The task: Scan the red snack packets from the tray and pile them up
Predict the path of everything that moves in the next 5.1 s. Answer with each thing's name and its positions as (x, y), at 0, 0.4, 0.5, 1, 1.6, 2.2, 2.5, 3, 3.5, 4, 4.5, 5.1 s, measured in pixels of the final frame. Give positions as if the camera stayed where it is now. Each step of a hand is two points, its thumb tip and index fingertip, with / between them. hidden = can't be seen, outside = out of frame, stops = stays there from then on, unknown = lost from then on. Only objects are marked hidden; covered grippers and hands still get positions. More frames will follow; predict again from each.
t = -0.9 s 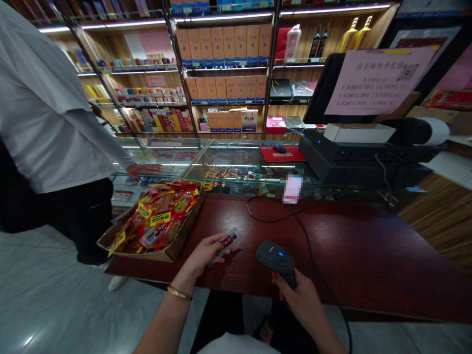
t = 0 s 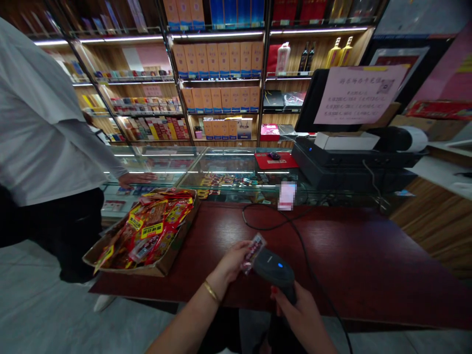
black handheld barcode scanner: (276, 270) (278, 273) (278, 271) (276, 269) (280, 271) (279, 273) (275, 277) (273, 274) (288, 273) (279, 273) (276, 273) (278, 280)
small clear snack packet: (254, 253) (328, 250) stops
long red and yellow snack packet: hidden hidden hidden hidden (221, 234) (234, 258) (228, 253) (230, 254) (298, 248) stops
left hand: (258, 247)/(258, 244) (236, 232)/(239, 225) (196, 225)/(200, 218) (156, 222)/(154, 223) (217, 247)/(220, 235) (225, 268)/(226, 246) (226, 265)/(229, 250) (229, 265)/(232, 253) (289, 245)/(287, 236) (159, 228)/(157, 219) (173, 220)/(168, 206) (224, 248)/(226, 244)
right hand: (272, 286)/(272, 293) (273, 289)/(274, 297) (272, 287)/(273, 296) (272, 285)/(272, 294) (275, 285)/(276, 295) (275, 287)/(277, 295) (271, 291)/(273, 297) (270, 288)/(272, 296) (283, 287)/(283, 298) (274, 290)/(275, 298) (272, 291)/(273, 299) (274, 295)/(275, 297)

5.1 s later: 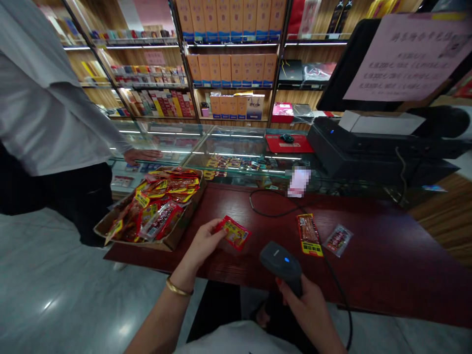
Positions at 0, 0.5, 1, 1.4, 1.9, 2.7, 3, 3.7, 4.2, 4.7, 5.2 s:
black handheld barcode scanner: (282, 265) (275, 268) (285, 267) (280, 264) (279, 263) (277, 263) (281, 261) (286, 262) (283, 261) (277, 268) (270, 273)
small red snack packet: (233, 232) (229, 233) (290, 226) (306, 226) (306, 226) (306, 226) (306, 226) hidden hidden hidden hidden
small red snack packet: (150, 214) (150, 214) (150, 214) (148, 217) (207, 217) (234, 224) (240, 223) (311, 236) stops
long clear and red snack packet: (158, 220) (158, 220) (158, 220) (158, 220) (158, 220) (158, 220) (158, 220) (158, 220) (164, 212) (239, 227) (243, 234)
left hand: (229, 230)/(230, 226) (227, 229)/(227, 222) (273, 223)/(276, 218) (173, 217)/(171, 209) (204, 213)/(204, 208) (234, 230)/(235, 221) (240, 231)/(240, 222) (190, 208)/(191, 199) (170, 217)/(167, 213) (239, 225)/(243, 219) (245, 231)/(250, 226)
right hand: (278, 279)/(277, 280) (275, 284)/(271, 277) (280, 282)/(279, 280) (277, 277)/(276, 278) (276, 277)/(275, 279) (275, 277)/(274, 282) (279, 275)/(277, 280) (281, 277)/(282, 287) (279, 276)/(279, 282) (274, 283)/(274, 289) (271, 289)/(267, 283)

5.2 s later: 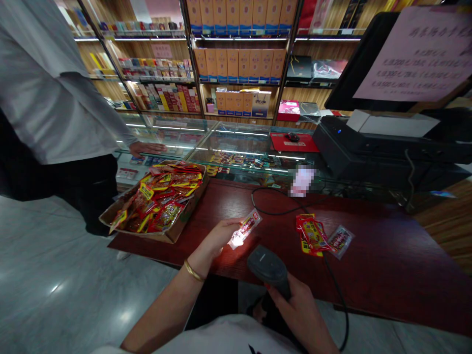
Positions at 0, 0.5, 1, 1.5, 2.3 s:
black handheld barcode scanner: (269, 269) (286, 268) (274, 264) (278, 262) (280, 262)
long clear and red snack packet: (245, 229) (302, 232) stops
small red snack packet: (169, 213) (169, 213) (170, 212) (191, 198) (236, 222)
left hand: (246, 227)/(252, 222) (284, 218)/(288, 212) (166, 219)/(156, 211) (196, 205)/(195, 199) (238, 223)/(240, 216)
right hand: (270, 285)/(266, 279) (281, 282)/(280, 284) (270, 277)/(271, 282) (275, 276)/(274, 277) (278, 275)/(276, 283)

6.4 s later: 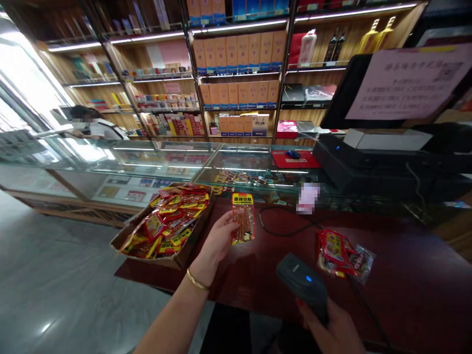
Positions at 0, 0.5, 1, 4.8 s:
black handheld barcode scanner: (303, 283) (305, 290) (295, 293) (299, 280)
yellow-ended snack stick packet: (243, 217) (250, 235) (253, 242) (372, 242)
left hand: (242, 225)/(242, 213) (249, 231)/(266, 232) (253, 235)/(271, 246) (183, 239)/(191, 227)
right hand: (301, 300)/(302, 312) (299, 305)/(300, 310) (297, 312)/(290, 297) (293, 306)/(294, 310)

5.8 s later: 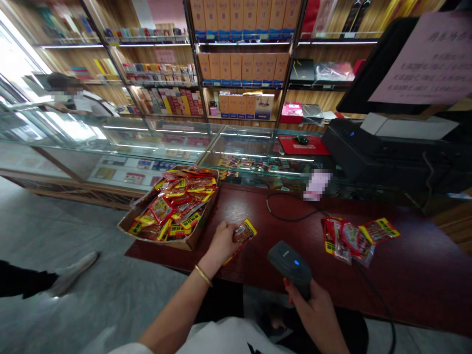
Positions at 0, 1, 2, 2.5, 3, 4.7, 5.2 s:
yellow-ended snack stick packet: (239, 239) (244, 237) (356, 222) stops
small red snack packet: (160, 209) (160, 209) (160, 209) (159, 208) (216, 207) (349, 224) (349, 224)
left hand: (239, 245)/(239, 230) (238, 244)/(248, 228) (207, 213)/(212, 207) (172, 213)/(154, 195) (218, 208)/(216, 203) (232, 216)/(235, 209) (168, 208)/(163, 204)
right hand: (288, 280)/(287, 285) (283, 276)/(280, 279) (290, 278)/(291, 283) unknown

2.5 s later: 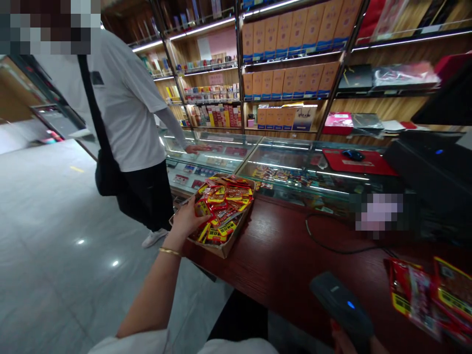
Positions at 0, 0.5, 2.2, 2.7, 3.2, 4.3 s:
black handheld barcode scanner: (346, 306) (342, 304) hidden hidden (355, 305) (332, 312)
small red snack packet: (201, 209) (256, 219) (445, 278) stops
yellow-ended snack stick packet: hidden hidden hidden (201, 206) (245, 213) (299, 247)
left hand: (211, 216)/(199, 197) (257, 220)/(254, 214) (271, 231)/(274, 224) (208, 211)/(204, 206) (233, 217)/(237, 216) (290, 245)/(296, 244)

